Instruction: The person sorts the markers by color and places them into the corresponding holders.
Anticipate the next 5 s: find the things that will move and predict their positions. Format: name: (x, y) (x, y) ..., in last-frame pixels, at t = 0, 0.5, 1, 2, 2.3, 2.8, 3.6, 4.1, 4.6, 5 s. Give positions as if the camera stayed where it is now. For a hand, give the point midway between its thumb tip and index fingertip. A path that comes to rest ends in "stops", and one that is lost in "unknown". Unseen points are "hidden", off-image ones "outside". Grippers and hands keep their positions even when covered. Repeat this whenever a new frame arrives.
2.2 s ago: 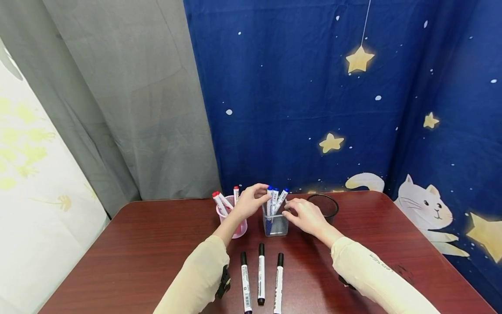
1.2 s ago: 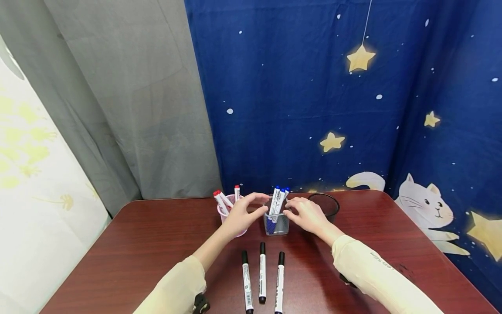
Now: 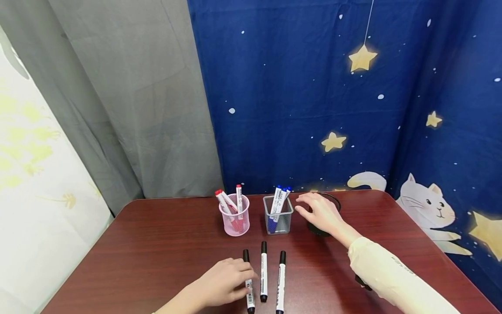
black-capped white marker: (249, 282) (249, 282) (249, 282) (242, 288) (242, 287) (250, 284) (265, 267) (285, 254) (295, 241) (301, 226)
left hand: (249, 287) (243, 293) (243, 293) (239, 295) (239, 294) (247, 287) (264, 270) (284, 254) (295, 240) (300, 223)
right hand: (292, 205) (311, 202) (323, 205) (328, 208) stops

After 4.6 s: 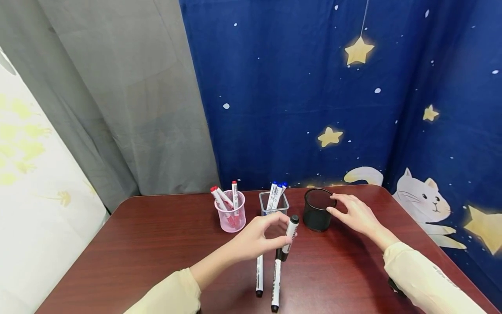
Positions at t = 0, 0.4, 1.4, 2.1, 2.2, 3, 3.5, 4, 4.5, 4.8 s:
black-capped white marker: (289, 238) (295, 223) (304, 197) (309, 186) (310, 186) (316, 183) (313, 201) (321, 203) stops
left hand: (288, 237) (294, 220) (302, 191) (308, 179) (308, 178) (314, 175) (309, 177) (297, 193) (285, 226) (277, 251)

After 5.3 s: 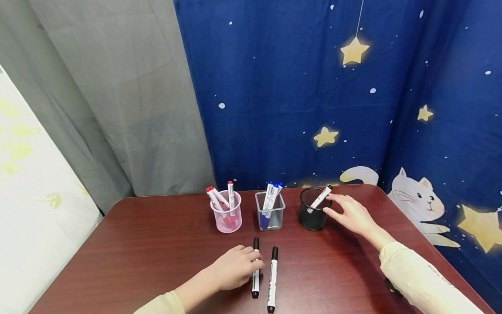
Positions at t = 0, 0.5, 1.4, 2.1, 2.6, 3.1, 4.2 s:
black-capped white marker: (256, 268) (255, 268) (250, 274) (257, 278) (267, 278) (275, 274) (296, 244)
left hand: (252, 270) (252, 275) (249, 280) (254, 277) (262, 278) (272, 275) (293, 241)

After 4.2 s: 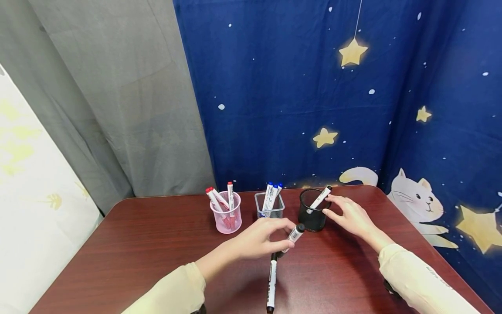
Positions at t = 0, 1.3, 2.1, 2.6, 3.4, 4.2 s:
black-capped white marker: (289, 242) (306, 197) (309, 189) (308, 186) (314, 183) (310, 200)
left hand: (292, 241) (305, 193) (308, 182) (306, 178) (312, 176) (306, 183)

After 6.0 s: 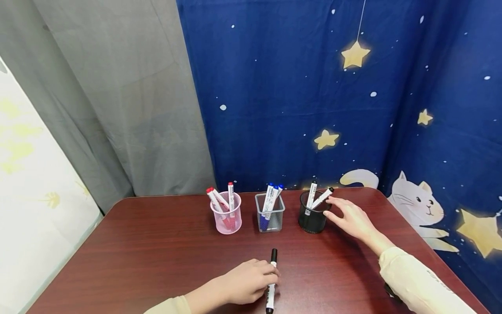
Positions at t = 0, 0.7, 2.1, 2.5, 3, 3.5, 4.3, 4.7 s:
black-capped white marker: (272, 282) (272, 282) (275, 285) (280, 293) (285, 293) (295, 286) (303, 251) (308, 234)
left hand: (269, 287) (268, 295) (272, 296) (279, 297) (286, 299) (298, 293) (305, 251) (309, 231)

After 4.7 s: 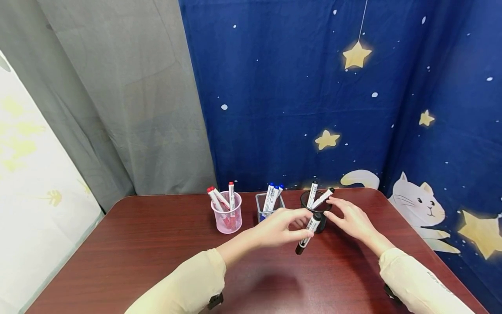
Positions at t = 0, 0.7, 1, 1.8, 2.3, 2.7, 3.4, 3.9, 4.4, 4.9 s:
black-capped white marker: (308, 234) (312, 205) (312, 197) (311, 188) (316, 185) (318, 188) (317, 196) (316, 205) stops
left hand: (310, 231) (313, 198) (313, 191) (310, 178) (316, 175) (317, 177) (317, 186) (315, 180) (308, 187) (284, 216)

